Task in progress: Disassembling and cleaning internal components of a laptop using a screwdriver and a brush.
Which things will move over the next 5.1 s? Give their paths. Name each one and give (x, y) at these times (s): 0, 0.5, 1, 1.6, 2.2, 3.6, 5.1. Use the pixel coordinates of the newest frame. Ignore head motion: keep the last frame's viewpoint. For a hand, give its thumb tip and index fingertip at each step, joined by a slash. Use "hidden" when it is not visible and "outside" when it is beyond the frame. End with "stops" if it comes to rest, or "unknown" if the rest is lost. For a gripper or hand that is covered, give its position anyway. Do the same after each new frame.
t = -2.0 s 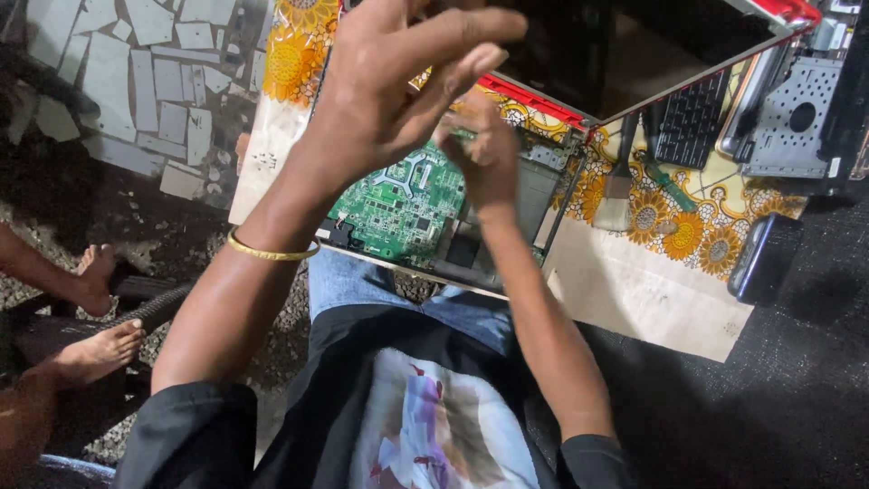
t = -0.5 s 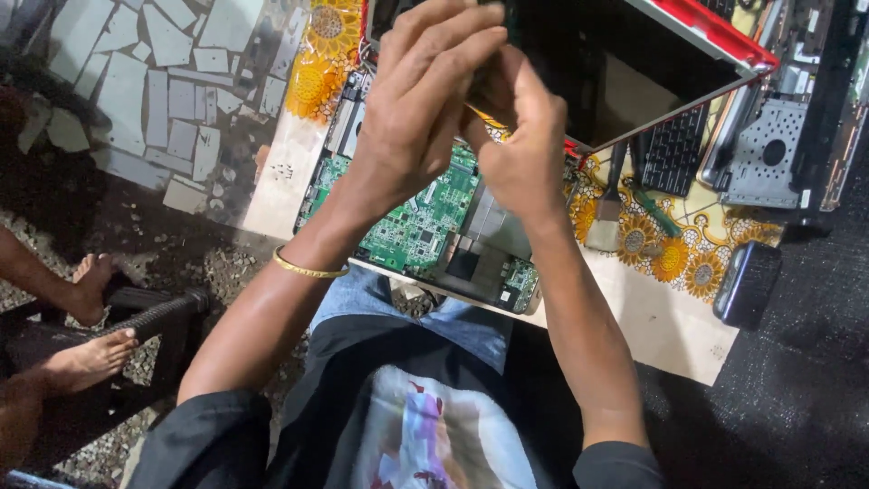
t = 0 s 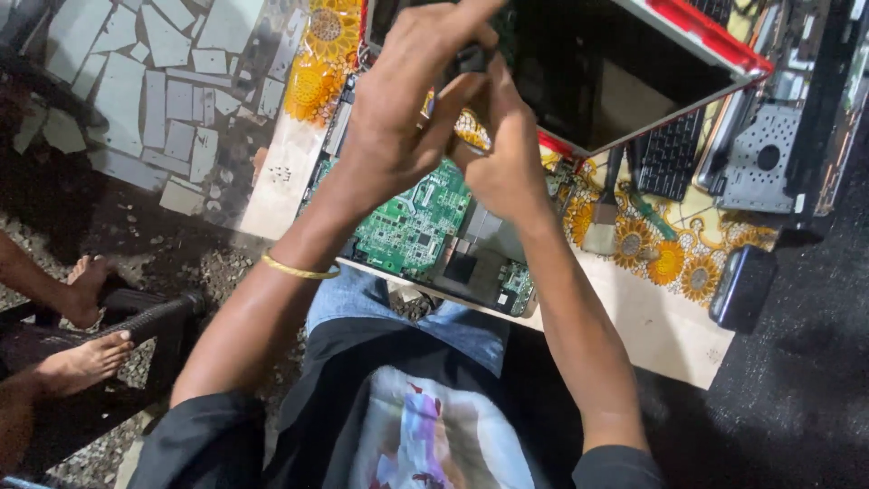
blue-handled screwdriver: (470, 65) (466, 81) (476, 75) (452, 68) (447, 87) (324, 206) (264, 246)
left hand: (483, 71)/(497, 19) (491, 69)/(495, 52) (500, 79)/(503, 60) (475, 58)/(487, 38) (483, 66)/(477, 48) (284, 127)/(291, 122) (225, 177)/(232, 169)
right hand: (440, 116)/(459, 48) (448, 97)/(458, 60) (446, 94)/(475, 70) (439, 107)/(461, 65) (441, 100)/(455, 83) outside (631, 256)/(654, 250)

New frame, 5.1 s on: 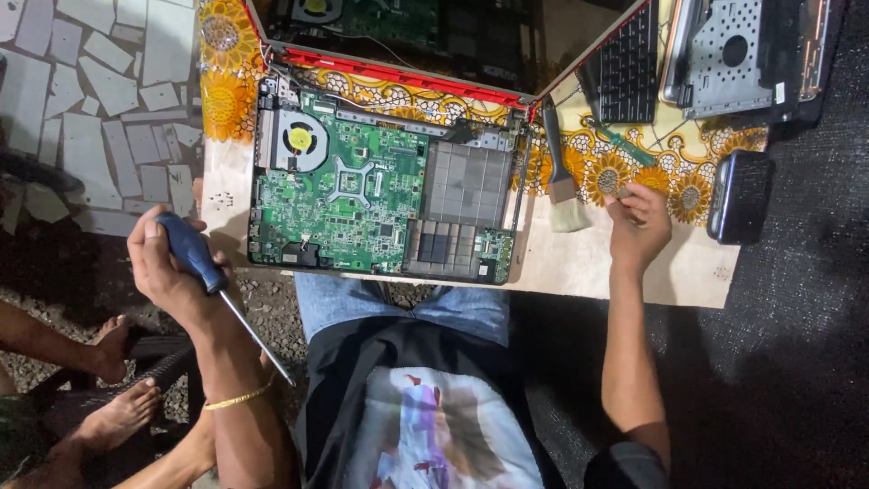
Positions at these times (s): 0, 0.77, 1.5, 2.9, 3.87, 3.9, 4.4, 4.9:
blue-handled screwdriver: (215, 283) (300, 274) (386, 282) (366, 290) (233, 307) (233, 306) (212, 267) (215, 260)
small metal part: (611, 198) (513, 224) (471, 257) (497, 242) hidden hidden hidden hidden
left hand: (149, 226)/(159, 215) (274, 232)/(294, 206) (451, 268)/(455, 252) (430, 270)/(436, 256) (208, 244)/(211, 252) (206, 243)/(209, 250) (211, 194)/(209, 200) (220, 181)/(230, 198)
right hand: (608, 196)/(629, 185) (528, 231)/(530, 215) (498, 268)/(501, 258) (512, 241)/(509, 230) (585, 233)/(591, 231) (585, 231)/(590, 229) (591, 226)/(588, 231) (591, 226)/(588, 231)

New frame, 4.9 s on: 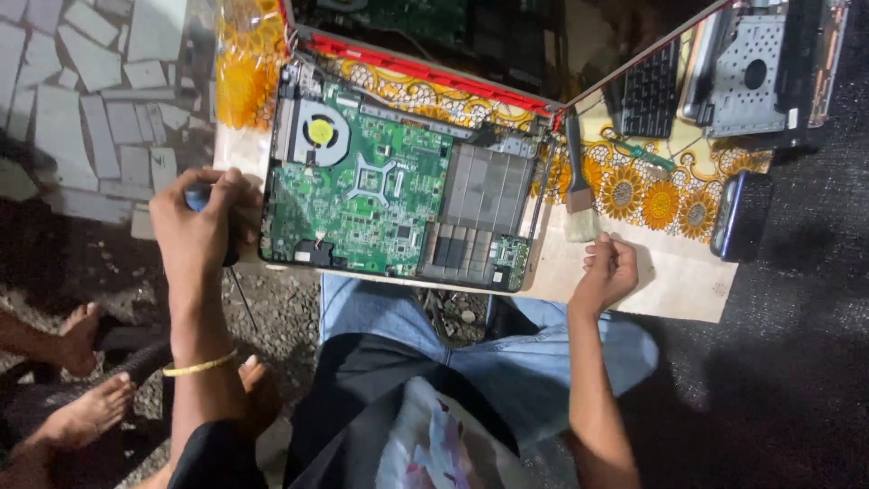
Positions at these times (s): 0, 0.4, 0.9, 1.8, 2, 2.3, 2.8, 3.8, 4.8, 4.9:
blue-handled screwdriver: (224, 254) (229, 256) (226, 230) (245, 189) (247, 187) (244, 189) (244, 188) (250, 205) (211, 277) (212, 284)
left hand: (234, 169)/(243, 188) (240, 169)/(245, 180) (251, 164)/(248, 178) (291, 183)/(276, 168) (285, 182)/(270, 168) (283, 181)/(269, 172) (285, 183)/(272, 177) (285, 205)/(290, 188) (301, 237)/(290, 179) (303, 244)/(286, 178)
right hand: (606, 237)/(602, 241) (749, 215)/(747, 203) (745, 16)/outside (463, 203)/(460, 180) (458, 185)/(453, 173) (457, 183)/(453, 175) (477, 192)/(470, 189) (487, 196)/(479, 196) (459, 239)/(468, 203) (461, 235)/(469, 201)

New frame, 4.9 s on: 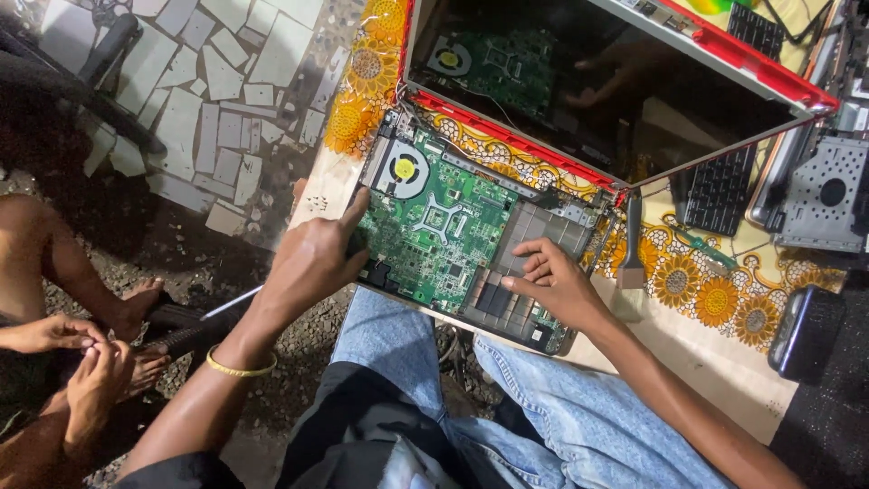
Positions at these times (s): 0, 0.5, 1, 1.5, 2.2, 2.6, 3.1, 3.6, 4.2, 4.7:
blue-handled screwdriver: (278, 278) (301, 225) stops
left hand: (362, 261)/(363, 200) (348, 204)/(344, 197) (340, 191)/(335, 198) (339, 191)/(331, 200) (338, 187)/(329, 187) (346, 190)/(337, 192) (344, 187)/(336, 192) stops
right hand: (507, 285)/(519, 255) (521, 286)/(523, 262) (511, 424)/(482, 372) outside (577, 215)/(569, 198) (530, 269)/(550, 211) (526, 279)/(541, 216) (521, 281)/(551, 231) (524, 288)/(541, 233) (530, 288)/(541, 240)

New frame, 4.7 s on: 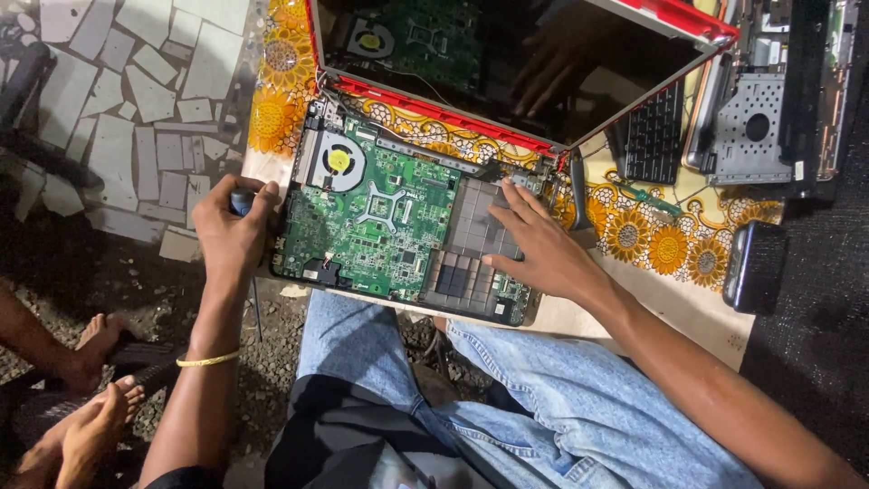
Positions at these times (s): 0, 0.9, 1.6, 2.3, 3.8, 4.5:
right hand: (486, 263)/(491, 214) (488, 278)/(493, 228) (491, 274)/(481, 229) (451, 292)/(451, 239) (462, 265)/(457, 207) (459, 276)/(460, 195)

